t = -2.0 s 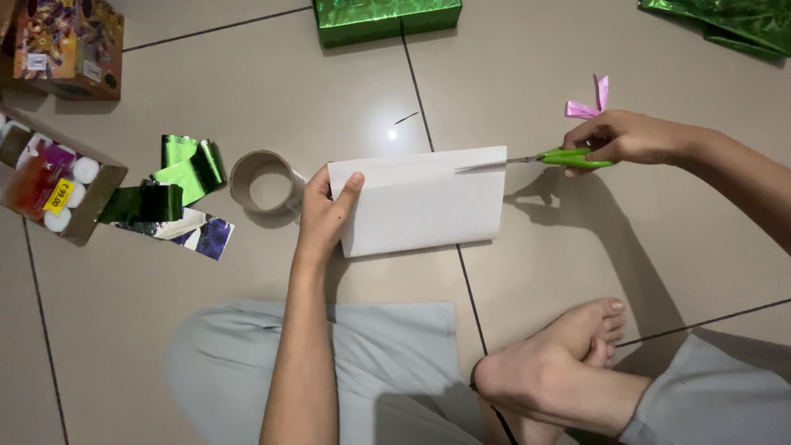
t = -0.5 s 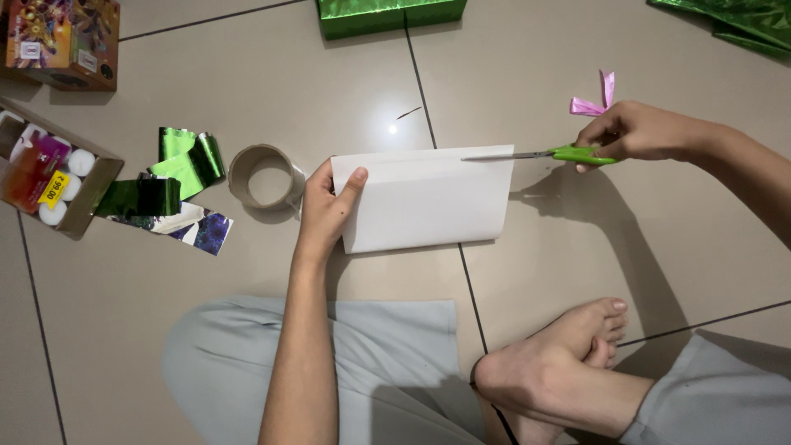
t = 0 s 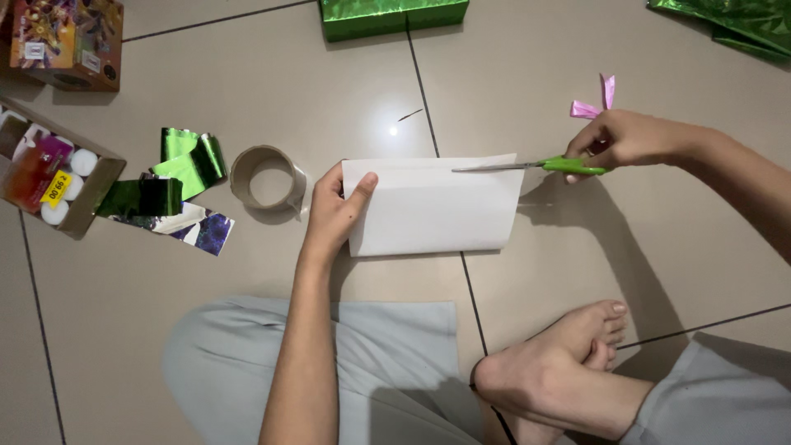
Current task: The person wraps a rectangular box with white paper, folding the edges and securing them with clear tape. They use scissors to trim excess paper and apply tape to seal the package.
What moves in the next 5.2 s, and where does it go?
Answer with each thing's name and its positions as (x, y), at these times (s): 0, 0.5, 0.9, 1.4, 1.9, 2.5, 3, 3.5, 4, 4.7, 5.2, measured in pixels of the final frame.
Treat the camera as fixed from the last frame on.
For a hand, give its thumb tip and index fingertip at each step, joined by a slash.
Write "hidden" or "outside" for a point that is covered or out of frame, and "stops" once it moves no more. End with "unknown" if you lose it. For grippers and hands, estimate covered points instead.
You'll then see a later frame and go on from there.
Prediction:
green-handled scissors: (546, 164) (542, 164) (527, 170) (524, 167) (515, 169) (512, 167) (509, 171) (493, 178) (488, 179) (476, 185) (473, 187)
white paper folded around a box: (430, 206) (430, 207) (430, 207) (430, 208) (433, 207) (437, 208) (441, 211) (448, 216) (451, 218) (459, 223) (460, 227)
left hand: (375, 175)/(374, 174) (374, 173)/(372, 172) (375, 174)/(372, 174) (375, 176)/(373, 173) (379, 177)/(376, 172) (383, 178)/(379, 175) (389, 184)/(384, 177) (400, 187)/(393, 178) (404, 191)/(388, 171) (413, 197)/(391, 162) (416, 201)/(387, 161)
right hand: (580, 174)/(570, 178) (577, 170)/(564, 175) (562, 177)/(549, 184) (563, 175)/(549, 181) (556, 173)/(541, 181) (548, 176)/(538, 184) (544, 184)/(553, 187) (532, 187)/(533, 196) (530, 186)/(533, 195) (516, 190)/(516, 198) (510, 197)/(517, 203)

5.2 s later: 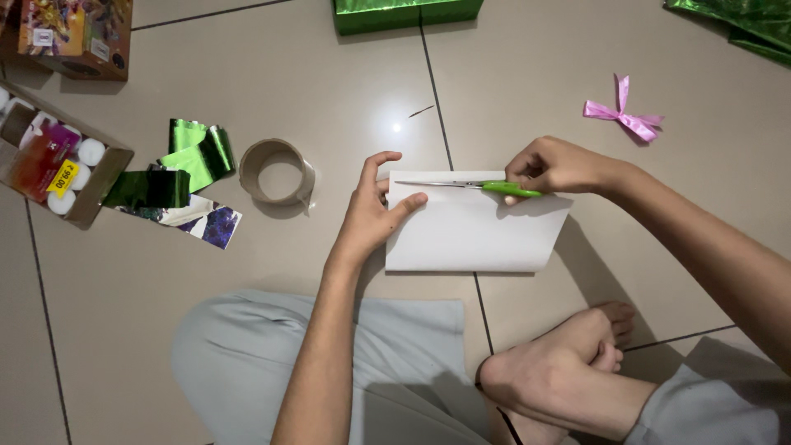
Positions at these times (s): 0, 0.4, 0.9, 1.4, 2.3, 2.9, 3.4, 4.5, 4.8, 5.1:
green-handled scissors: (487, 185) (484, 188) (478, 187) (527, 119) stops
white paper folded around a box: (470, 225) (471, 228) (475, 234) (469, 229) (454, 232) (439, 194) (423, 183) (425, 171) (424, 170) (432, 208)
narrow white paper strip: hidden hidden (453, 173) (453, 173) (469, 170) (685, 142) (694, 156) stops
left hand: (427, 198)/(397, 156) (427, 200)/(395, 150) (434, 206)/(394, 146) (420, 194)/(416, 178) (404, 198)/(402, 195) (381, 173)/(376, 173) (377, 175)/(369, 176) (394, 185)/(389, 187) (395, 185)/(390, 187) (396, 197)/(387, 196)
right hand: (520, 196)/(528, 202) (518, 197)/(517, 204) (515, 193)/(505, 202) (538, 147)/(560, 135) (523, 185)/(520, 173) (667, 161)/(691, 149) (454, 163)/(459, 144) (466, 165)/(472, 166) (462, 169)/(469, 165) (467, 179)/(468, 160)

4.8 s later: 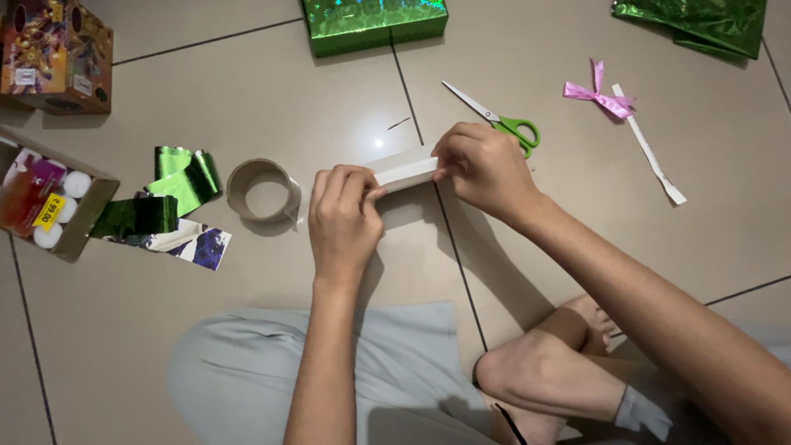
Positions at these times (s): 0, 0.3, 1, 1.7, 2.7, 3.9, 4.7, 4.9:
white paper folded around a box: (404, 172) (414, 208) (426, 204) (423, 198) stops
left hand: (377, 188)/(373, 189) (379, 199)/(370, 199) (374, 189)/(365, 187) (421, 243)/(398, 169) (446, 236)/(400, 165) (454, 241)/(402, 163) (444, 239)/(401, 163) (444, 239)/(399, 164)
right hand: (440, 169)/(446, 164) (445, 179)/(445, 160) (399, 236)/(388, 186) (407, 215)/(396, 178) (414, 208)/(411, 162) (445, 264)/(416, 160) (455, 236)/(425, 158) (455, 238)/(426, 158)

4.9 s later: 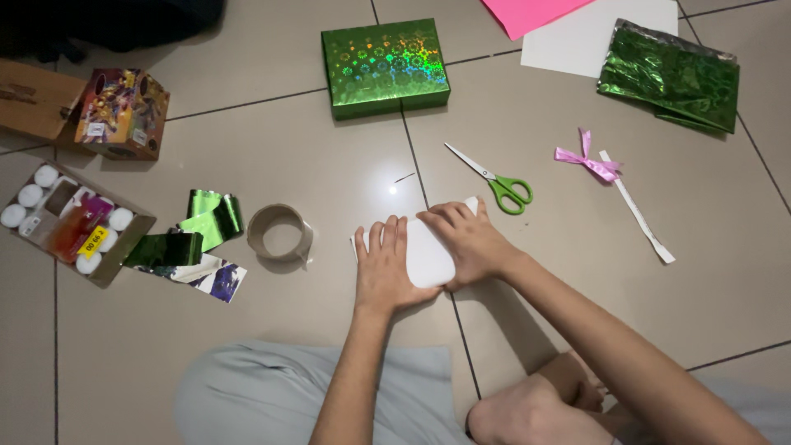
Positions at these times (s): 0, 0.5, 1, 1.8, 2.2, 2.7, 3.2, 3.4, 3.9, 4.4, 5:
roll of clear tape: (279, 234) (279, 234) (279, 234) (279, 234) (280, 235) (283, 231) (322, 202) (327, 201) (382, 216) (387, 219) (393, 227)
left hand: (438, 289)/(398, 218) (437, 258)/(404, 213) (412, 235)/(402, 221) (421, 264)/(410, 227) (290, 266)/(292, 229) (297, 247)/(287, 241) (319, 235)/(312, 225) (324, 239)/(329, 225) (388, 239)/(379, 239) (390, 247)/(384, 246) (393, 256)/(389, 252)
right hand: (449, 288)/(423, 214) (446, 287)/(421, 212) (432, 280)/(420, 214) (429, 275)/(421, 215) (430, 273)/(424, 208) (425, 295)/(409, 206) (405, 272)/(399, 204) (405, 258)/(410, 211) (419, 237)/(424, 211) (418, 235)/(411, 232) (433, 207)/(433, 207)

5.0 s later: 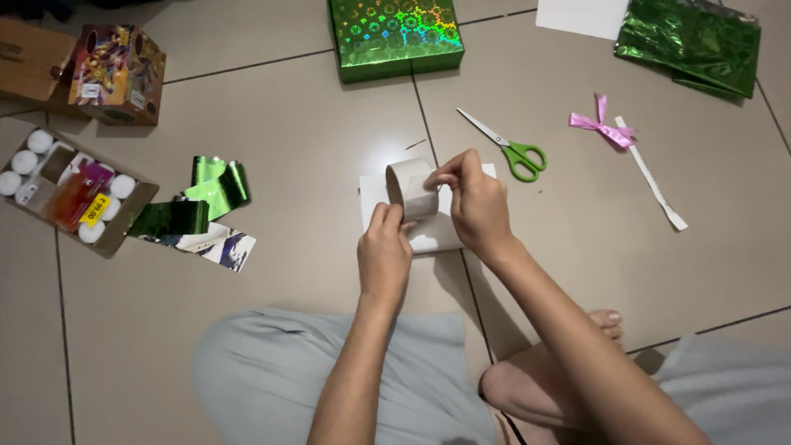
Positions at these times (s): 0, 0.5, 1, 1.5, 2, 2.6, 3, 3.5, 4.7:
green-handled scissors: (508, 147) (508, 147) (508, 147) (521, 151) (517, 128) (486, 168) (476, 168) (480, 170) (540, 149)
left hand: (404, 223)/(401, 219) (423, 215)/(384, 184) (390, 192)/(391, 185) (392, 191)/(392, 180) (393, 191)/(393, 183) (398, 189)/(399, 183) (397, 190)/(400, 183) (389, 189)/(390, 183) (345, 186)/(353, 182)
right hand: (449, 171)/(449, 171) (433, 176)/(440, 174) (437, 164)/(433, 164) (532, 174)/(545, 168) (528, 156)/(531, 145) (527, 175)/(512, 158) (512, 173)/(501, 158) (513, 173)/(507, 161) (543, 176)/(565, 169)

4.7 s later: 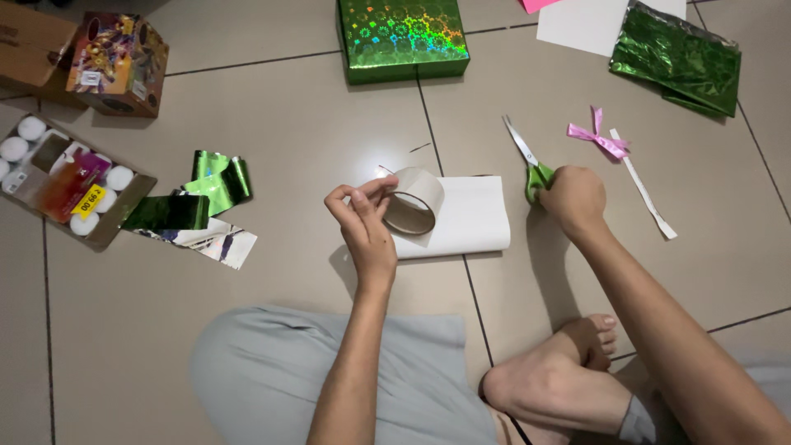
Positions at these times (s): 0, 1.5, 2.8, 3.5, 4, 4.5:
roll of clear tape: (412, 201) (405, 222) stops
left hand: (356, 193)/(362, 189) (375, 198)/(375, 195) (373, 197)/(375, 196) stops
right hand: (536, 192)/(556, 187) (418, 199)/(423, 192) (419, 200)/(419, 189) (419, 203)/(414, 196) (424, 206)/(414, 193) (410, 206)/(414, 198)

